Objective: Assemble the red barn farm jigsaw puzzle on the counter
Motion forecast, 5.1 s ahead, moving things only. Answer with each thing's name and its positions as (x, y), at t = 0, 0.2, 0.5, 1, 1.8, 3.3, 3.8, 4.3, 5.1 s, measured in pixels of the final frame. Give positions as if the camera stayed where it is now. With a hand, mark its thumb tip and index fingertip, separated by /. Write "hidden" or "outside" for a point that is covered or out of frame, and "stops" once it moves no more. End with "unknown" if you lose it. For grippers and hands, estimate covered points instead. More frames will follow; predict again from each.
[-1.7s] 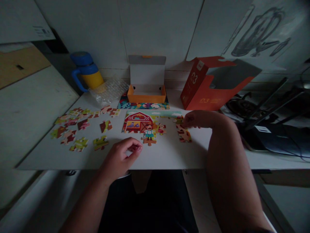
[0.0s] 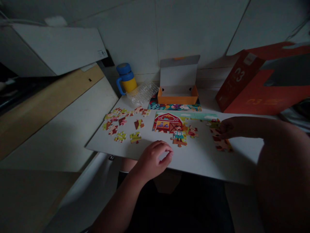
yellow-green puzzle piece with dark marks: (135, 137) (135, 137) (135, 137) (138, 137) (179, 140) (203, 124) stops
left hand: (170, 154)/(172, 155) (148, 145)/(149, 142) (134, 142)/(130, 135) (135, 141)/(131, 137) (173, 145)/(171, 140) (175, 145)/(176, 146) stops
right hand: (205, 131)/(217, 129) (208, 129)/(219, 127) (209, 120)/(218, 122) (204, 115)/(212, 119) (184, 141)/(179, 134) (201, 129)/(202, 122) (202, 127)/(202, 121) (202, 127)/(199, 121) (209, 122)/(206, 121)

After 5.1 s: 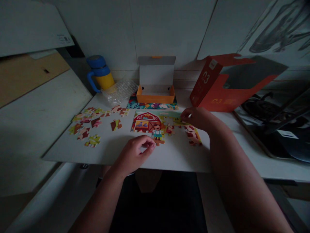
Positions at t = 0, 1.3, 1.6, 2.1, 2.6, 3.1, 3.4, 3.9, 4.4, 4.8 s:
right hand: (184, 120)/(182, 120) (183, 120)/(180, 121) (177, 123)/(177, 119) (177, 126)/(178, 120) (177, 127)/(178, 121) (177, 128)/(180, 121) (177, 128)/(181, 121) (177, 126)/(180, 120) stops

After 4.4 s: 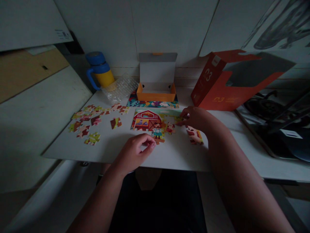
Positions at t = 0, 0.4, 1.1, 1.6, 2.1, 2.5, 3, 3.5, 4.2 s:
left hand: (154, 144)/(155, 146) (154, 144)/(155, 146) (153, 144)/(155, 146) (153, 144)/(155, 146) (154, 144)/(154, 146) (154, 144)/(155, 146) (153, 144)/(154, 146) (155, 144)/(157, 147) (177, 124)/(176, 121)
right hand: (178, 124)/(182, 119) (178, 124)/(181, 119) (178, 124)/(180, 120) (175, 123)/(176, 118) (177, 123)/(178, 119) (177, 123)/(178, 118) (179, 126)/(178, 117) (180, 126)/(177, 119) (187, 119)/(184, 118)

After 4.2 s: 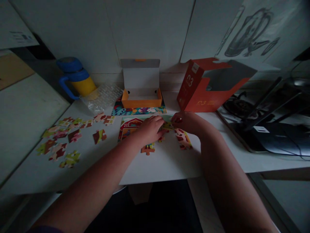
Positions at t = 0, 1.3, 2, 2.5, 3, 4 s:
left hand: (166, 131)/(165, 127) (171, 134)/(169, 135) (167, 134)/(164, 137) stops
right hand: (175, 125)/(173, 124) (173, 125)/(173, 126) (168, 125)/(171, 126) stops

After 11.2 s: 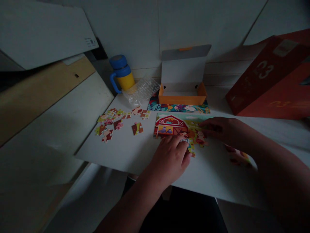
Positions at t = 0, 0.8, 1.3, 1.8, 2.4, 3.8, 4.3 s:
pink and brown puzzle piece: (107, 135) (107, 135) (107, 135) (107, 135) (111, 138) (139, 148) hidden
left hand: (190, 154)/(188, 148) (199, 171)/(201, 174) unknown
right hand: (204, 131)/(201, 127) (202, 131)/(201, 127) (202, 131)/(201, 127) (202, 131)/(200, 127) (202, 131)/(199, 127) (203, 131)/(200, 127) (207, 125)/(206, 126)

